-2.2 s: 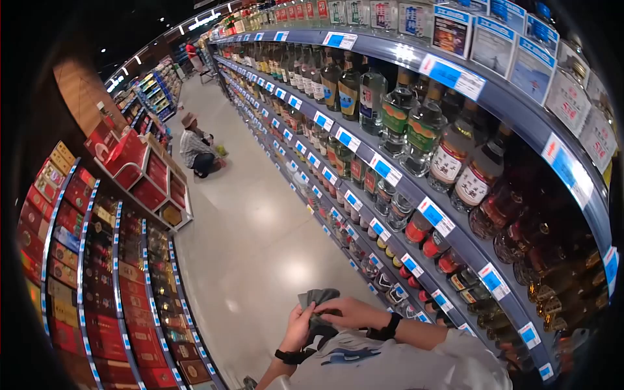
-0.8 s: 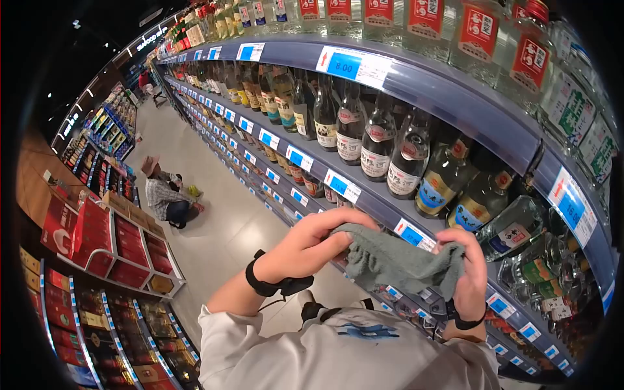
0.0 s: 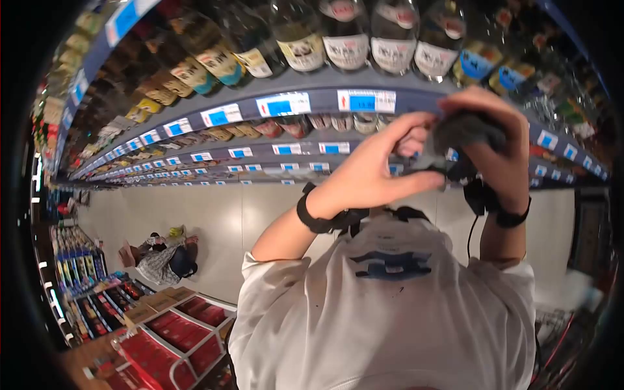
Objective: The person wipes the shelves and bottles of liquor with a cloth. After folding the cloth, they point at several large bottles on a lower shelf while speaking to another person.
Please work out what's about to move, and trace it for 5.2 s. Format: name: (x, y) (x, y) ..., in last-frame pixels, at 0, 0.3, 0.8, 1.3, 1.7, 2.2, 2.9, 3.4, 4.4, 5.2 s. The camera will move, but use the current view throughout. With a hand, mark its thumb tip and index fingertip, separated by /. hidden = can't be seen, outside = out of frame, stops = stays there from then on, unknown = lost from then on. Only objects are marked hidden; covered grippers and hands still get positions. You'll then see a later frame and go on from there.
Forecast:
gray-green cleaning cloth: (466, 135) (434, 162) (440, 183) (440, 162) (250, 93) (306, 90) (367, 94) (407, 95) outside hidden
left hand: (436, 179)/(437, 123) (420, 190)/(421, 182) (418, 166)/(432, 166) (432, 171)/(433, 155) (273, 111)/(255, 91) (338, 91)/(326, 77) (418, 95)/(391, 77) (448, 106)/(430, 83) outside/(73, 48) unknown
right hand: (468, 139)/(448, 104) (454, 149)/(442, 123) (460, 197)/(451, 182) (457, 205)/(449, 192) (461, 200)/(456, 184) (461, 206)/(455, 189) (458, 219)/(452, 205) (465, 223)/(460, 210) (467, 229)/(461, 217) (469, 228)/(465, 217)

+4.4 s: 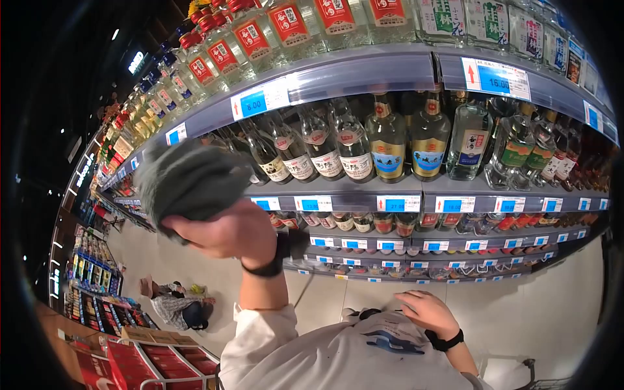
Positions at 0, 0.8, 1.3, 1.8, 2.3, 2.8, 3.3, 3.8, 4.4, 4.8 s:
gray-green cleaning cloth: (190, 181) (374, 42) (360, 49) (298, 68) (234, 95) (184, 119) (159, 136) (153, 141) (155, 139) (154, 148)
left hand: (167, 214)/(163, 186) (403, 44)/(411, 24) (432, 75)/(418, 40) (357, 80)/(338, 44) (283, 94)/(260, 66) (206, 115)/(192, 102) (171, 133)/(164, 121) (167, 139)/(158, 125) (158, 148)/(150, 135) (149, 151)/(145, 143)
right hand: (404, 307)/(398, 296) (413, 308)/(408, 298) (407, 307)/(403, 299) (398, 309)/(392, 302) (374, 309)/(370, 303) (358, 306)/(352, 301) (335, 302)/(330, 298) (258, 232)/(247, 224) (160, 150)/(162, 134) (157, 147)/(152, 133)

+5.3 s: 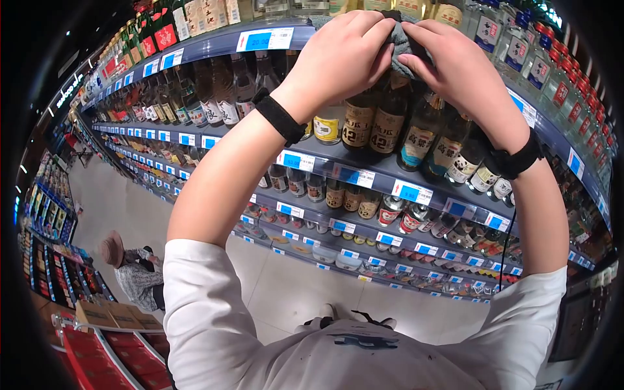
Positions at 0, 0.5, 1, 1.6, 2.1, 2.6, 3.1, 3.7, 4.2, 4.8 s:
gray-green cleaning cloth: (400, 45) (324, 32) (272, 28) (287, 24) (366, 33) (458, 78) (525, 108) (551, 148) (567, 168) hidden
left hand: (391, 45)/(394, 22) (314, 34)/(318, 10) (265, 39)/(271, 14) (276, 35)/(285, 12) (352, 38)/(363, 14) (446, 66)/(462, 45) (517, 104)/(530, 86) (553, 138)/(559, 124) (570, 153)/(574, 138) (572, 150)/(571, 133)
right hand: (404, 56)/(403, 24) (336, 39)/(340, 28) (281, 41)/(286, 31) (291, 48)/(299, 26) (366, 54)/(375, 23) (467, 87)/(475, 64) (527, 124)/(535, 105) (556, 153)/(564, 138) (572, 176)/(580, 163) (536, 226)/(533, 185)

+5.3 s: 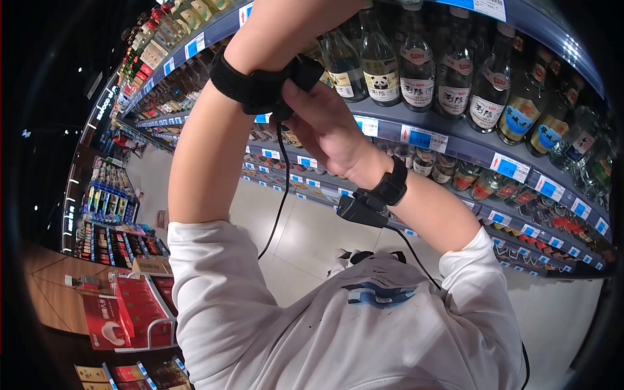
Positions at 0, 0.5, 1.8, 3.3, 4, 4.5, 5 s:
gray-green cleaning cloth: hidden hidden outside (174, 56) (167, 64) (163, 67) (155, 68)
left hand: outside outside outside (172, 57)/(168, 50) (164, 65)/(161, 58) (160, 67)/(158, 62) (156, 73)/(154, 67)
right hand: (288, 85)/(261, 79) (291, 79)/(258, 85) outside (183, 61)/(174, 52) (175, 63)/(169, 59) (174, 65)/(168, 62) (165, 71)/(161, 68)

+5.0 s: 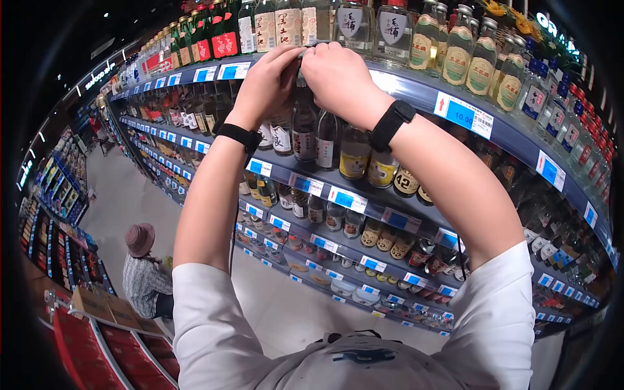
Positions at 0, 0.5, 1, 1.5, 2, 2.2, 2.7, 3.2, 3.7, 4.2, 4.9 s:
gray-green cleaning cloth: (304, 54) (293, 56) (283, 59) (274, 61) (246, 65) (236, 65) (225, 67) (243, 64) (287, 76) (405, 345) (504, 368)
left hand: (298, 64)/(303, 50) (273, 68)/(282, 49) (278, 70)/(288, 48) (263, 64)/(272, 47) (239, 67)/(244, 52) (230, 69)/(233, 54) (218, 69)/(224, 54) (238, 66)/(245, 50) (276, 79)/(284, 62) (395, 335)/(408, 326) (495, 375)/(498, 372)
right hand: (321, 76)/(317, 64) (296, 76)/(293, 65) (292, 73)/(293, 67) (280, 73)/(280, 61) (253, 81)/(249, 55) (243, 78)/(239, 56) (232, 76)/(229, 60) (247, 67)/(249, 61) (304, 96)/(304, 89) (410, 355)/(423, 342) (505, 370)/(516, 357)

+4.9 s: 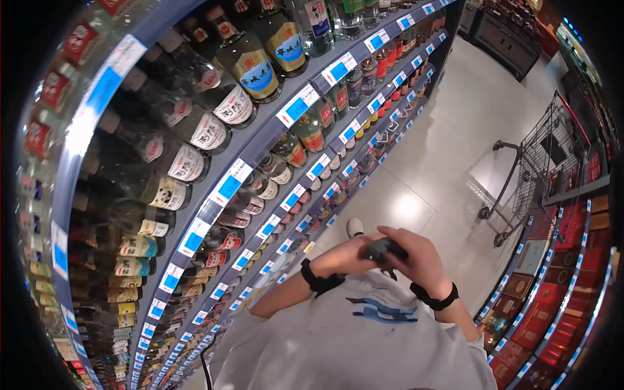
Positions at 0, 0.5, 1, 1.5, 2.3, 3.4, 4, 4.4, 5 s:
gray-green cleaning cloth: (384, 252) (381, 149) (396, 102) (456, 64) (469, 14) outside outside outside (434, 3)
left hand: (385, 265)/(389, 252) (379, 165)/(386, 157) (397, 109)/(395, 101) (449, 67)/(449, 65) (472, 20)/(465, 12) (447, 35)/(446, 27) (448, 81)/(446, 78) (456, 102)/(454, 101) (464, 126)/(461, 127)
right hand: (387, 255)/(380, 232) (384, 146)/(378, 128) (414, 102)/(400, 87) (473, 66)/(464, 55) (473, 22)/(471, 13) outside outside (439, 2)/outside (436, 2)/outside

